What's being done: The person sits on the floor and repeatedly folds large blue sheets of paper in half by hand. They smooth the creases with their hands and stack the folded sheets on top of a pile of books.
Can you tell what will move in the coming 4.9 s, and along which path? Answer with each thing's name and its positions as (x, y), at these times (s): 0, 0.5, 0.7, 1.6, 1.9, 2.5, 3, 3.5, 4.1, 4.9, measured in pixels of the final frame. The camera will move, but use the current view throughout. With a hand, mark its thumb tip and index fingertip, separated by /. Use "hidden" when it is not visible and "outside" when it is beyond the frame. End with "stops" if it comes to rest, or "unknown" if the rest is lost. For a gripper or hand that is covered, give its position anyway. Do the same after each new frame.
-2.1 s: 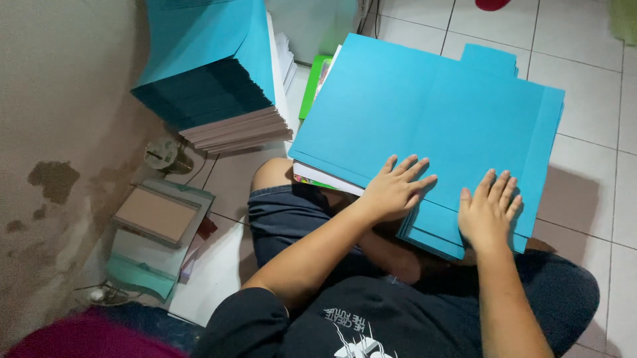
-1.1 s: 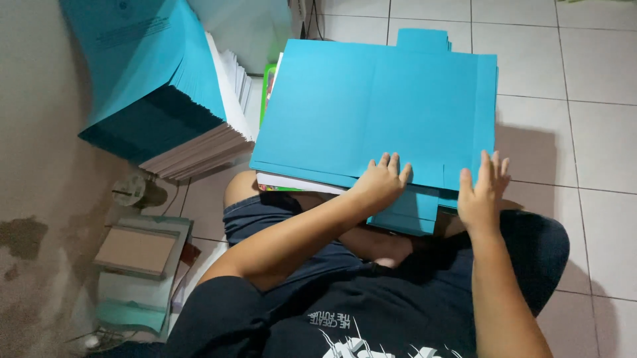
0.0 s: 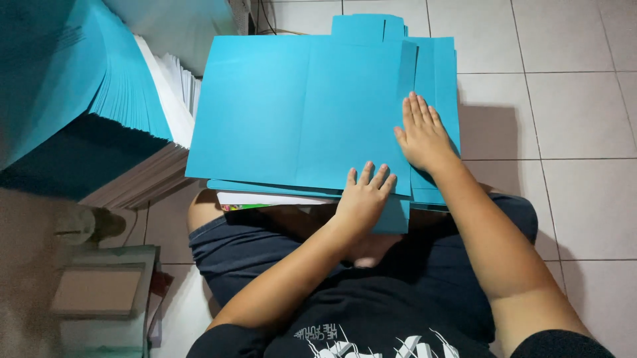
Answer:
blue paper folder sheet: (307, 112) (305, 112) (304, 114) (383, 179) (348, 130) (340, 133) (339, 131) (344, 129) (339, 131) (344, 130)
left hand: (376, 198)/(394, 177) (378, 195)/(394, 174) (384, 197)/(395, 173) (307, 258)/(323, 252) (250, 141)/(245, 126) (347, 169)/(334, 136) (313, 122)/(294, 95) (302, 116)/(268, 90) (334, 157)/(326, 130) (302, 115)/(280, 94)
right hand: (396, 133)/(406, 104) (396, 117)/(407, 90) (394, 71)/(406, 48) (468, 166)/(468, 149) (430, 130)/(438, 114) (368, 150)/(368, 124) (337, 120)/(349, 89) (366, 98)/(380, 71) (358, 153)/(365, 123) (383, 110)/(396, 86)

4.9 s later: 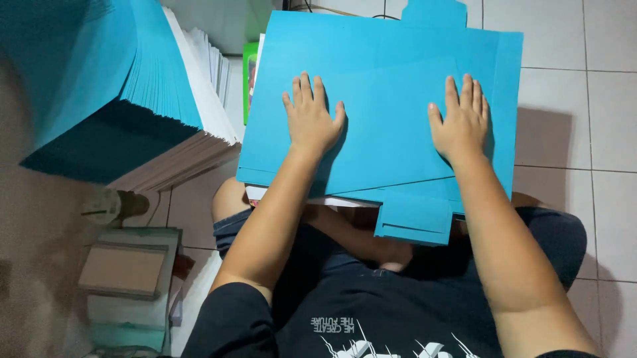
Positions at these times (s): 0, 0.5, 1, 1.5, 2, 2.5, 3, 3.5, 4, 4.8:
blue paper folder sheet: (383, 124) (379, 153) (330, 104) (75, 56) (77, 71) (73, 55) stops
blue paper folder sheet: (383, 45) (383, 45) (383, 45) (383, 45) (383, 45) (383, 45) (375, 122) (388, 118) (381, 115) (384, 102)
left hand: (340, 106)/(317, 80) (333, 235)/(343, 200) (226, 239)/(237, 232) outside (40, 132)/(21, 125) (51, 135)/outside (383, 222)/(393, 187) (390, 196)/(397, 178) (387, 180)/(399, 160) (384, 178)/(404, 157)
right hand: (431, 107)/(448, 81) (460, 171)/(470, 151) (384, 225)/(425, 169) (104, 40)/(65, 5) (91, 95)/(106, 71) (115, 112)/(105, 67) (426, 223)/(424, 204) (442, 199)/(439, 197) (410, 177)/(434, 147) (505, 200)/(534, 177)

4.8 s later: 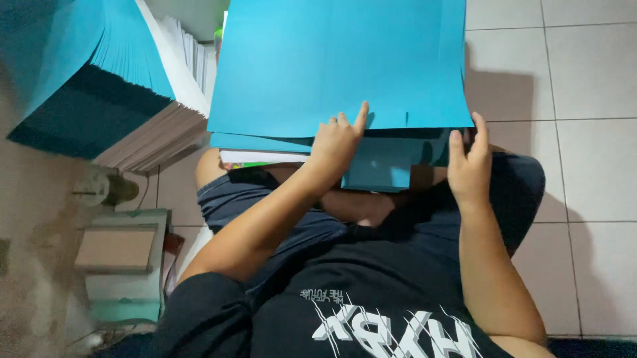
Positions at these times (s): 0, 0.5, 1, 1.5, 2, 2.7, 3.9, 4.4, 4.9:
blue paper folder sheet: (333, 60) (307, 80) (299, 83) (302, 90) (301, 85) (389, 123) (343, 93) stops
left hand: (346, 134)/(361, 112) (360, 159)/(377, 135) (369, 158)/(392, 140) (374, 169)/(390, 140) (375, 158)/(392, 138) (253, 150)/(257, 145) (313, 93)/(302, 62) (291, 80)/(262, 60) (289, 97)/(269, 73)
right hand: (451, 138)/(476, 115) (400, 154)/(388, 129) (394, 120)/(401, 90) (391, 44)/(400, 16) (398, 107)/(401, 80) (472, 108)/(475, 92) (321, 84)/(322, 55) (384, 88)/(402, 58) (367, 103)/(383, 70)

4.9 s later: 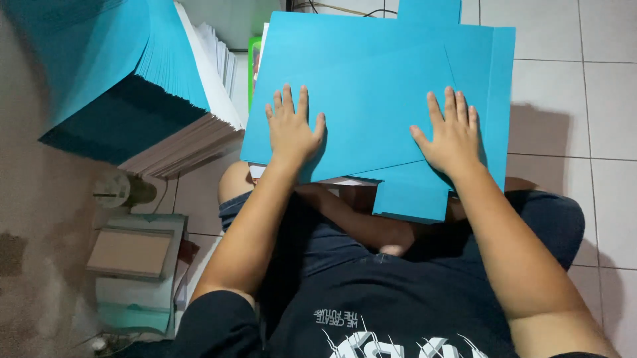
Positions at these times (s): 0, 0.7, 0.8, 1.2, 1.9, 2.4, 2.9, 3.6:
blue paper folder sheet: (378, 111) (380, 110) (379, 111) (380, 112) (374, 114) (393, 109) (62, 78) (65, 73)
left hand: (327, 116)/(307, 89) (329, 90)/(304, 66) (333, 93)/(307, 69) (366, 161)/(356, 125) (313, 176)/(323, 150) (267, 174)/(276, 162) (9, 117)/outside (51, 120)/(37, 103)
right hand: (409, 129)/(428, 97) (424, 87)/(445, 57) (430, 104)/(455, 75) (385, 145)/(396, 112) (453, 133)/(474, 118) (475, 104)/(455, 100) (156, 82)/(125, 39) (108, 79)/(123, 58)

